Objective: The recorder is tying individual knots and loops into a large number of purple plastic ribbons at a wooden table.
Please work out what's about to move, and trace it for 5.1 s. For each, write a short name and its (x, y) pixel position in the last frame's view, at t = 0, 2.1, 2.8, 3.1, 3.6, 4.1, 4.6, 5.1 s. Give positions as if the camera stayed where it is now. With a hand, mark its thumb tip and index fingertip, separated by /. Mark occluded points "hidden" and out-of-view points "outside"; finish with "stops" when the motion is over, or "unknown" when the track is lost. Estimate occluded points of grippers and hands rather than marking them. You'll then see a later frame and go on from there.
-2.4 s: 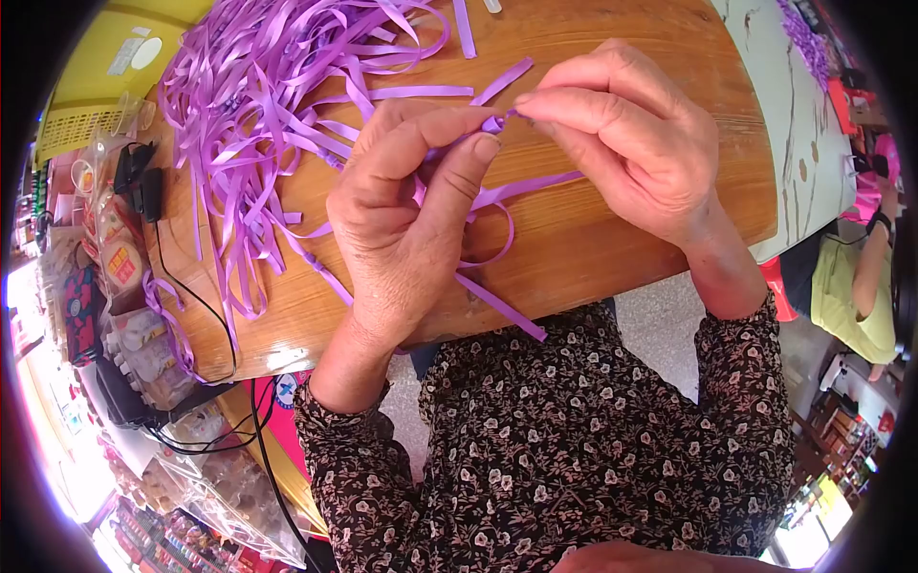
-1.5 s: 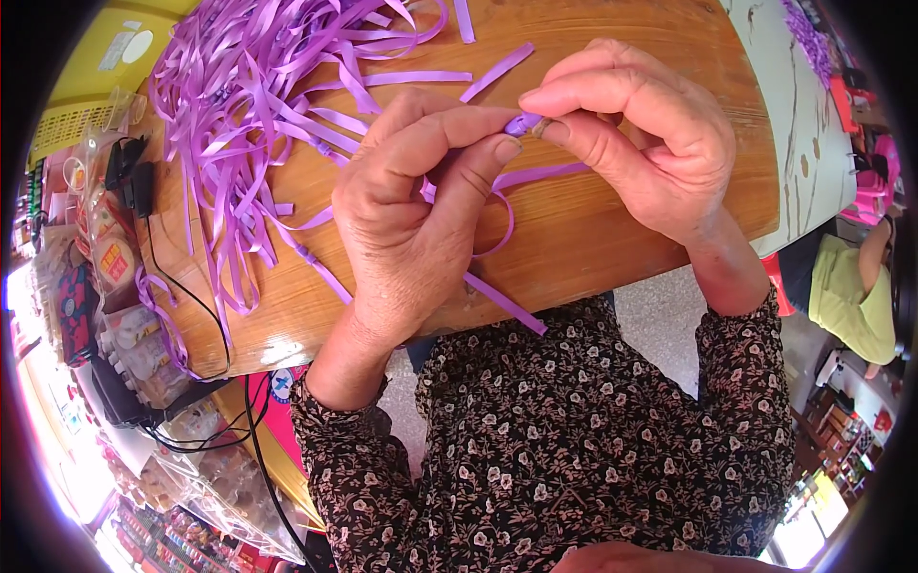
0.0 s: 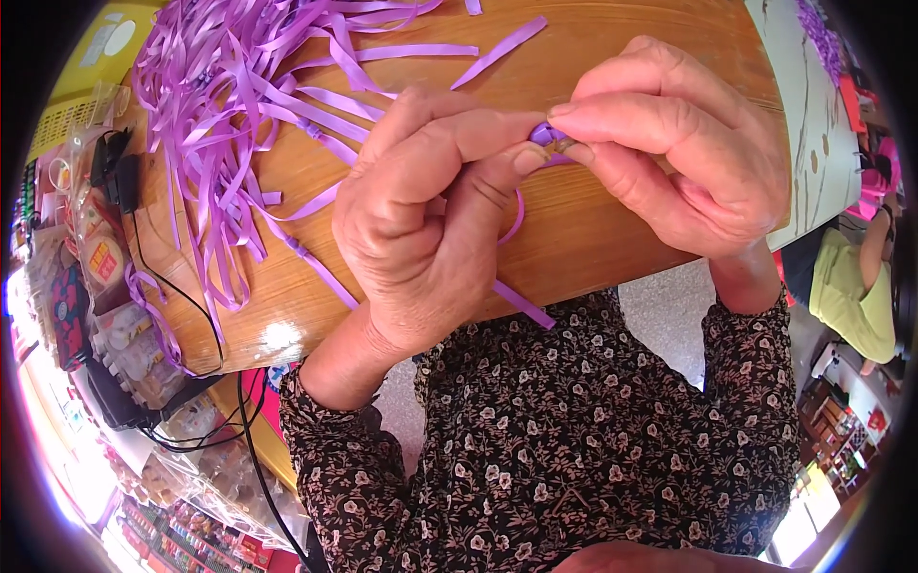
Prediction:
purple ribbon: (545, 135) (537, 88) (532, 103) (532, 107) (546, 130) (542, 127) (533, 114) (546, 116)
left hand: (516, 151)/(528, 126) (507, 106)/(511, 90) (494, 112)/(506, 104) (502, 122)/(512, 107) (516, 141)/(527, 118) (511, 136)/(520, 127) (503, 119)/(507, 119) (510, 127)/(519, 125)
right hand: (593, 125)/(574, 97) (587, 102)/(553, 43) (603, 109)/(582, 72) (598, 119)/(575, 83) (599, 137)/(579, 115) (589, 146)/(578, 127) (544, 124)/(525, 105) (583, 120)/(564, 98)

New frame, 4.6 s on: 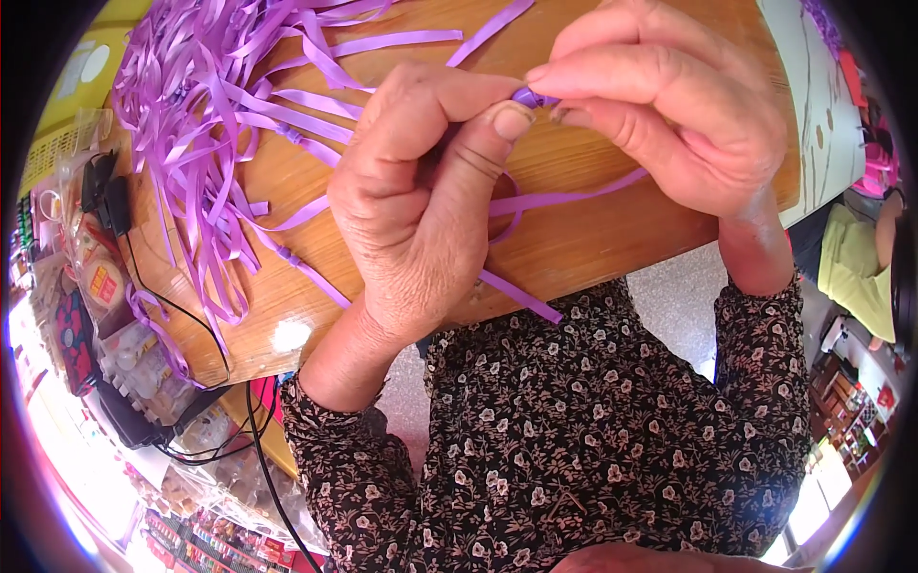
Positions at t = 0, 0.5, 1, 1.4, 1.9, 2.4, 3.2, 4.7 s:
purple ribbon: (531, 97) (544, 102) (539, 110) (531, 121) (536, 111) (539, 98) (558, 118) (525, 97)
left hand: (497, 105)/(502, 104) (506, 113)/(516, 109) (507, 119)/(514, 109) (511, 127)/(524, 111) (509, 120)/(517, 108) (510, 110)/(526, 106) (530, 121)/(548, 113) (497, 107)/(527, 103)
right hand: (544, 110)/(520, 88) (589, 102)/(565, 77) (613, 103)/(584, 74) (587, 101)/(562, 76) (581, 102)/(566, 65) (610, 98)/(578, 43) (598, 118)/(577, 63) (562, 100)/(547, 62)

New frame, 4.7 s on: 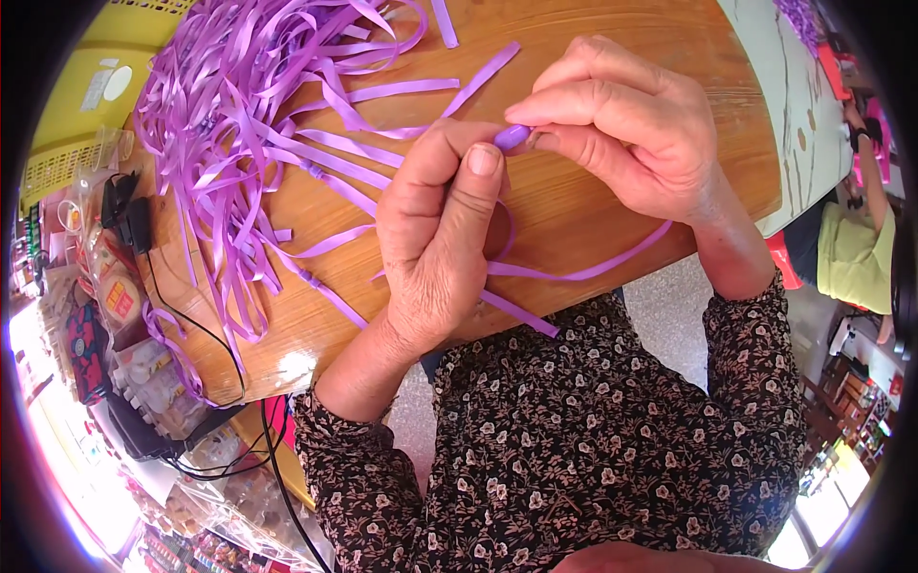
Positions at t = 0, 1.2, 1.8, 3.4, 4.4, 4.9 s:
purple ribbon: (512, 138) (742, 103) hidden (782, 81) stops
purple ribbon: (516, 312) (516, 312) (516, 312) (442, 35) (512, 65) (537, 70)
left hand: (488, 149)/(512, 144) (336, 112)/(333, 78) (199, 184)/(190, 155) (318, 82)/(317, 55) (476, 59)/(474, 53) (510, 62)/(505, 48)
right hand: (540, 139)/(525, 110) (829, 59)/(826, 43) outside (561, 26)/(526, 6) (570, 68)/(556, 50) (606, 105)/(577, 76)

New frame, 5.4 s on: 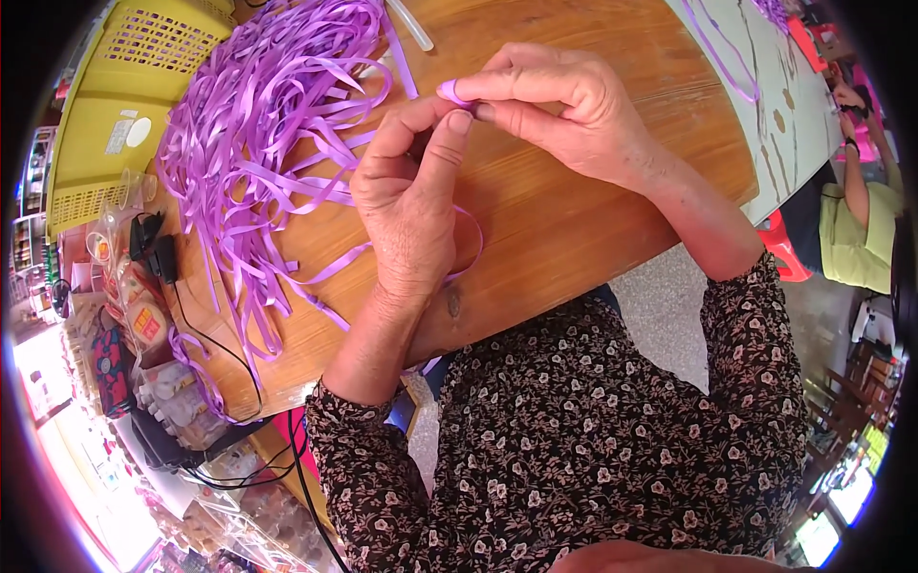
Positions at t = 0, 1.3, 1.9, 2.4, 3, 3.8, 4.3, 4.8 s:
purple ribbon: (453, 93) (465, 132) (464, 109) (463, 107) (457, 108) (477, 107) stops
left hand: (463, 120)/(461, 105) (466, 131)/(472, 123) (467, 119)/(460, 113) (449, 129)/(448, 110) (447, 118)/(459, 99) (469, 124)/(479, 102) (470, 126)/(477, 104) (465, 124)/(469, 114)
right hand: (487, 112)/(453, 94) (503, 110)/(484, 105) (494, 116)/(491, 104) (489, 91)/(477, 103) (490, 119)/(476, 103) (514, 130)/(506, 115) (510, 104)/(503, 99) (509, 109)/(489, 75)

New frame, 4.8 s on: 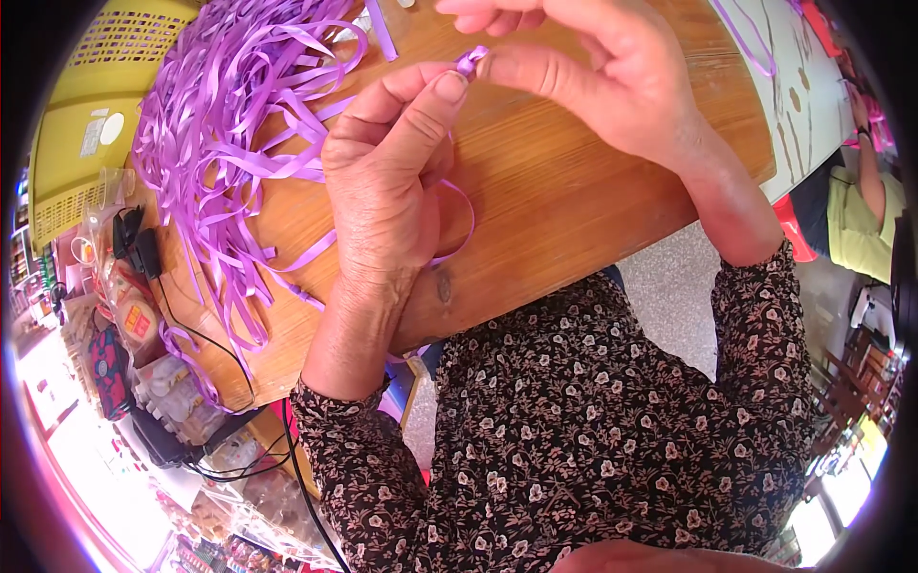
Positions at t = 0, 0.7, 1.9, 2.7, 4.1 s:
purple ribbon: (470, 60) (461, 64) (459, 45) (470, 36) (445, 97)
left hand: (450, 84)/(456, 72) (431, 79)/(433, 72) (416, 76)/(428, 69) (127, 166)/(133, 154) (420, 104)/(427, 84)
right hand: (503, 63)/(475, 20) (519, 65)/(507, 29) (465, 125)/(421, 58) (526, 31)/(499, 13) (470, 94)/(476, 77)

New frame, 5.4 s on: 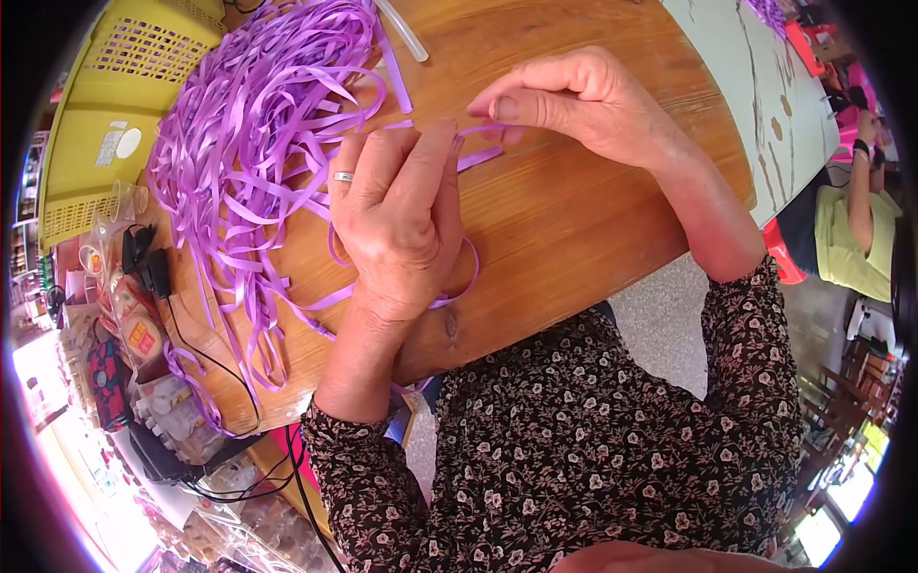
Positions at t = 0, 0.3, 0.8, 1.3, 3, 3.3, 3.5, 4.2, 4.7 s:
purple ribbon: (476, 130) (466, 135) (467, 132) (465, 102) (460, 139) (472, 155) (475, 159) (471, 135) (468, 133)
left hand: (443, 146)/(444, 130) (434, 143)/(435, 122) (440, 139)/(435, 126) (452, 140)/(445, 114) (455, 140)/(456, 120) (460, 149)/(464, 138) (469, 159)/(475, 149) (472, 148)/(467, 135) (453, 145)/(464, 126)
right hand: (500, 115)/(482, 108) (498, 144)/(477, 125) (504, 134)/(494, 125) (500, 120)/(458, 97) (496, 121)/(473, 126) (501, 133)/(481, 131) (522, 156)/(496, 125) (510, 147)/(502, 143) (499, 142)/(487, 128)

